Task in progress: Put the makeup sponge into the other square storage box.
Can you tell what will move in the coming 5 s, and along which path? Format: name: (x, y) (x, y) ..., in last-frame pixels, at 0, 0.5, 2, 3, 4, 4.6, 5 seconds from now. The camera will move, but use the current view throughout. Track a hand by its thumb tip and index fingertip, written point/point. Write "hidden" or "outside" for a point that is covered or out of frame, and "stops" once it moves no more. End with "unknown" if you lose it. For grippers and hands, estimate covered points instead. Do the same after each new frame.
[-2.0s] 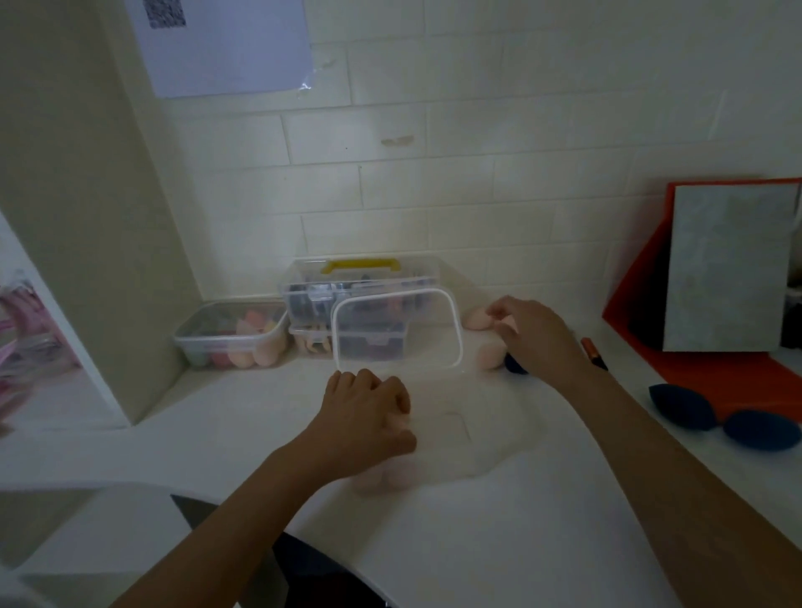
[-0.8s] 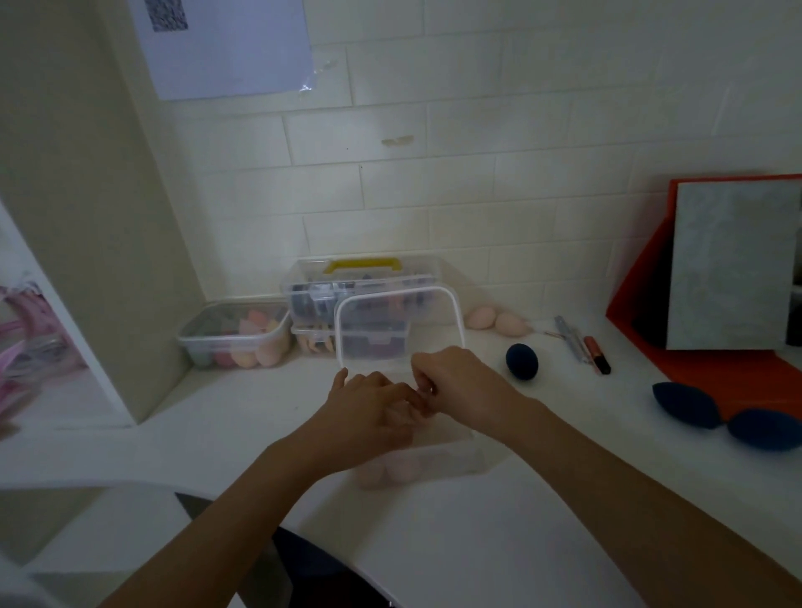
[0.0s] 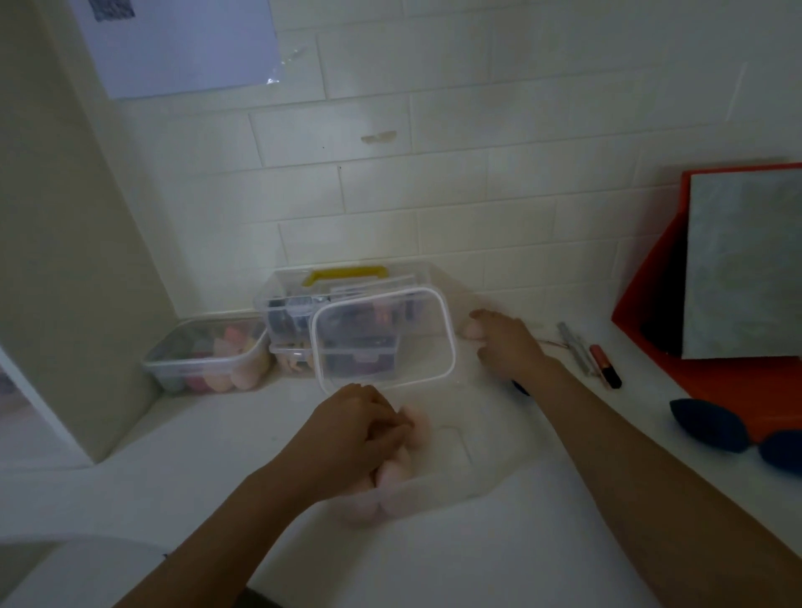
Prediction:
clear square box with hinged lid: (420, 466) (419, 464) (432, 464) (434, 464) (438, 464) (439, 463) (446, 471)
pink makeup sponge: (474, 327) (494, 301) (448, 445) hidden hidden hidden hidden
pink makeup sponge: hidden hidden (509, 344) (470, 458) (499, 509) stops
dark blue makeup sponge: (521, 387) (521, 387) (521, 387) (521, 387) (521, 387) (484, 353) (477, 367)
left hand: (408, 421)/(419, 421) (405, 415)/(409, 431) (440, 430)/(448, 430) (439, 433)/(450, 429) (458, 441)/(443, 435) (457, 442)/(457, 408) (466, 450)/(463, 421)
right hand: (486, 350)/(475, 313) (497, 313)/(492, 285) (504, 365)/(511, 331) (480, 450)/(439, 449) (512, 339)/(520, 341) (464, 377)/(463, 340) (444, 388)/(467, 370)

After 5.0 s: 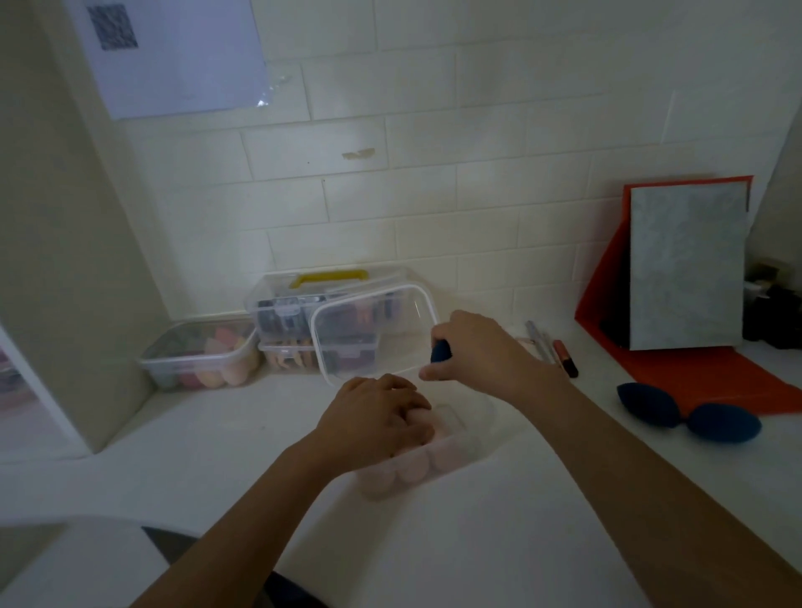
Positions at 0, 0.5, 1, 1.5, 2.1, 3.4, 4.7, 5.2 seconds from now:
clear square box with hinged lid: (417, 448) (421, 452) (423, 454) (439, 459) (490, 491) (493, 495) stops
dark blue makeup sponge: (441, 352) (448, 389) (452, 412) (520, 445) stops
dark blue makeup sponge: (649, 405) (649, 405) (649, 405) (649, 405) (647, 407) (545, 463) (550, 466) (550, 466)
dark blue makeup sponge: (723, 422) (723, 422) (723, 422) (723, 422) (723, 422) (723, 422) (687, 413) (560, 462)
left hand: (434, 428)/(433, 405) (434, 429)/(437, 407) (438, 437)/(445, 414) (456, 435)/(470, 406) (503, 455)/(522, 430) (509, 462)/(507, 447) (512, 470)/(530, 442) (512, 468)/(524, 433)
right hand: (415, 374)/(436, 359) (446, 398)/(445, 381) (452, 395)/(454, 387) (519, 340)/(514, 345) (625, 388)/(641, 354) (543, 463)/(516, 437) (650, 393)/(671, 386) (536, 460)/(522, 462)

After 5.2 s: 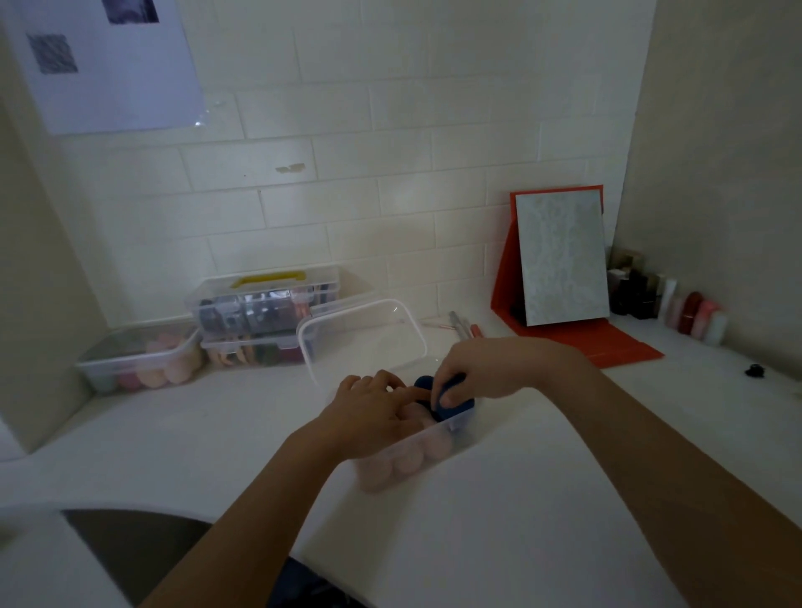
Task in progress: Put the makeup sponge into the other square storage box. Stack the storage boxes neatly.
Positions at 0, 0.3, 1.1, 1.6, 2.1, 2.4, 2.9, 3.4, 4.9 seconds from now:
clear square box with hinged lid: (411, 439) (410, 440) (412, 436) (395, 426) (385, 410) (380, 408) (327, 381) (108, 338) (126, 318)
dark blue makeup sponge: (452, 399) (456, 414) (454, 422) (445, 412) hidden hidden hidden hidden hidden
clear box with yellow handle: (266, 302) (266, 302) (266, 302) (266, 302) (266, 302) (266, 302) (266, 302) (266, 302) (344, 316)
left hand: (420, 412)/(433, 388) (423, 414)/(432, 386) (420, 411)/(431, 388) (284, 314)/(315, 329) (397, 413)/(368, 356) (399, 435)/(367, 344) (337, 416)/(322, 327) (99, 370)/(124, 285) (243, 342)/(245, 325)
right hand: (435, 399)/(427, 406) (447, 419)/(440, 408) (444, 412)/(436, 394) (458, 436)/(440, 389) (422, 419)/(409, 318) (424, 416)/(397, 346) (373, 396)/(388, 337) (295, 351)/(325, 334) (404, 301)/(388, 305)

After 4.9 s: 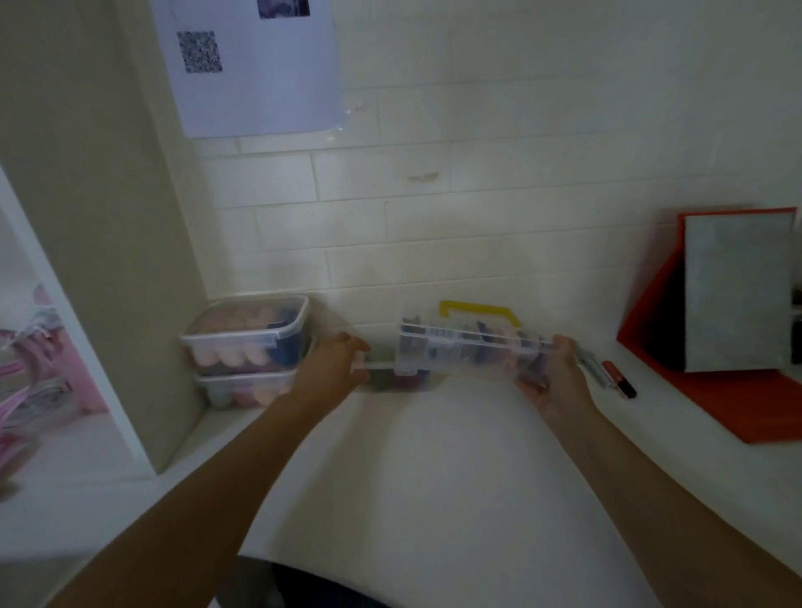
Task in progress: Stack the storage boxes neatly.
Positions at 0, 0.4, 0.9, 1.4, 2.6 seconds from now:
clear box with yellow handle: (476, 347) (523, 376) (442, 386) (402, 372) (389, 364)
small clear latched box: (380, 374) (386, 368) (422, 332) (388, 328) (392, 316)
left hand: (368, 370)/(367, 349) (368, 353)/(367, 360) (398, 316)/(401, 319) (383, 381)/(372, 323) (399, 344)/(380, 297)
right hand: (551, 337)/(528, 339) (610, 353)/(579, 356) (479, 356)/(490, 368) (438, 374)/(472, 358) (440, 389)/(442, 368)

